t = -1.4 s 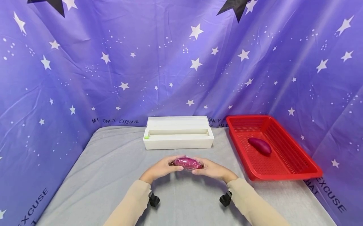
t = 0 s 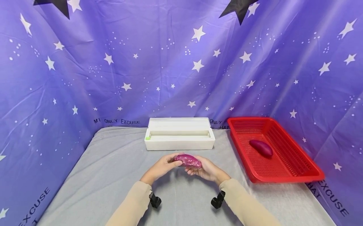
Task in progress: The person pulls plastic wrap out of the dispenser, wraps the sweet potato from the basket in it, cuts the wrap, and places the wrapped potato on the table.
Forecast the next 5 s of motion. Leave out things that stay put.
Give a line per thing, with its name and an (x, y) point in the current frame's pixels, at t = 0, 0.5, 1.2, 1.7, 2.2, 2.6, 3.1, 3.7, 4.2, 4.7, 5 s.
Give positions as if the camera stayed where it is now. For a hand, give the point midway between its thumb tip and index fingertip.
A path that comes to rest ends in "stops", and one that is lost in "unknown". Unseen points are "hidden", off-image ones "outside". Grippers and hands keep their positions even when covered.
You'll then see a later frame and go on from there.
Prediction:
plastic-wrapped purple sweet potato: (188, 161) (182, 158) (162, 157) (142, 153) (129, 151) (127, 152) (125, 153) (127, 153) (122, 153) stops
left hand: (185, 158) (177, 156) (154, 156) (135, 150) (122, 149) (121, 152) (120, 153) (119, 152) (123, 146) (145, 142) (152, 138)
right hand: (191, 161) (186, 158) (169, 155) (153, 154) (142, 155) (141, 158) (141, 161) (142, 159) (154, 151) (182, 147) (194, 143)

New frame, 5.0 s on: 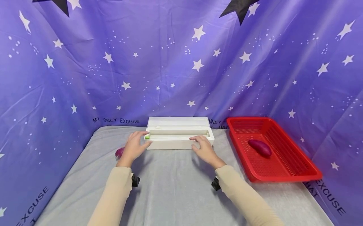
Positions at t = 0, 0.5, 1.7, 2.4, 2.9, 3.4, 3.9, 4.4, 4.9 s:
clear plastic wrap sheet: hidden hidden (179, 135) (181, 131) (181, 129) (181, 127) (181, 125) (181, 122) (182, 120)
left hand: (151, 137) (157, 136) (155, 137) (155, 132) (154, 128) (153, 126) (151, 123) (149, 119) (147, 112)
right hand: (194, 142) (208, 136) (209, 135) (212, 133) (213, 129) (215, 125) (217, 121) (219, 117) (222, 112)

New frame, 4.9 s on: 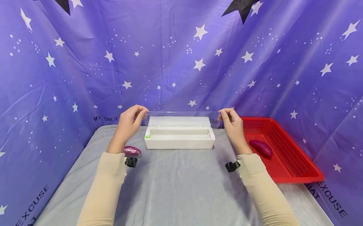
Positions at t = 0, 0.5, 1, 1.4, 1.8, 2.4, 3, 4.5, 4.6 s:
clear plastic wrap sheet: (183, 120) (183, 118) (183, 118) (183, 121) (184, 124) (184, 136) (183, 152) (182, 171) (182, 172)
left hand: (148, 111) (146, 107) (145, 110) (144, 114) (146, 117) (151, 129) (153, 156) (152, 191) (152, 190)
right hand: (224, 112) (227, 108) (228, 109) (228, 112) (229, 115) (222, 128) (217, 152) (216, 190) (216, 190)

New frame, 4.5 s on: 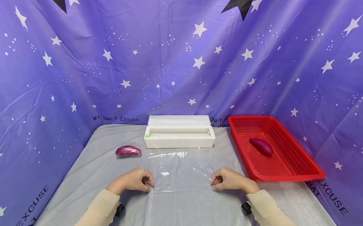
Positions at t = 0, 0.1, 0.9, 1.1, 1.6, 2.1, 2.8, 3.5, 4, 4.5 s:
left hand: (152, 190) (152, 190) (155, 172) (157, 168) (169, 161) (179, 160) (191, 162) (203, 166) (205, 165) (210, 161)
right hand: (217, 189) (217, 189) (217, 172) (220, 166) (232, 152) (249, 138) (263, 136) (266, 143) (269, 149) unknown

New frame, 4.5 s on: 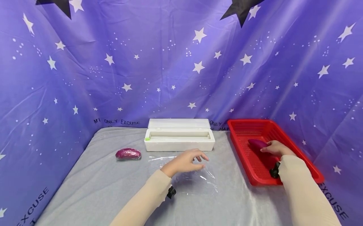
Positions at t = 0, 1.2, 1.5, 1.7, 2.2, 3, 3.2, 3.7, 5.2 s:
purple sweet potato: hidden (241, 133) (231, 136) (225, 140) (213, 145) (197, 153) (193, 156) (187, 164) (183, 182)
left hand: (209, 164) (212, 151) (213, 145) (212, 142) (212, 143) (195, 152) (191, 155) (184, 165) (178, 185)

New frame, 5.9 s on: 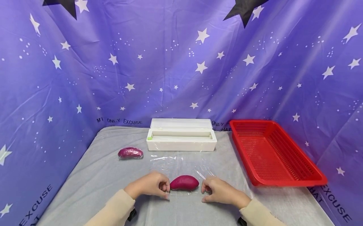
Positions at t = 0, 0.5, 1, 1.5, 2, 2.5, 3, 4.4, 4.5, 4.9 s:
purple sweet potato: (184, 183) (184, 183) (184, 183) (185, 181) (184, 180) (185, 175) (184, 172) (184, 171) stops
clear plastic wrap sheet: (184, 171) (184, 170) (184, 170) (183, 169) (184, 167) (184, 163) (183, 161) (184, 159) stops
left hand: (169, 196) (169, 196) (169, 192) (171, 185) (172, 178) (171, 173) (170, 168) (182, 173) stops
right hand: (205, 198) (204, 197) (205, 193) (203, 184) (203, 178) (202, 173) (201, 170) (191, 173) stops

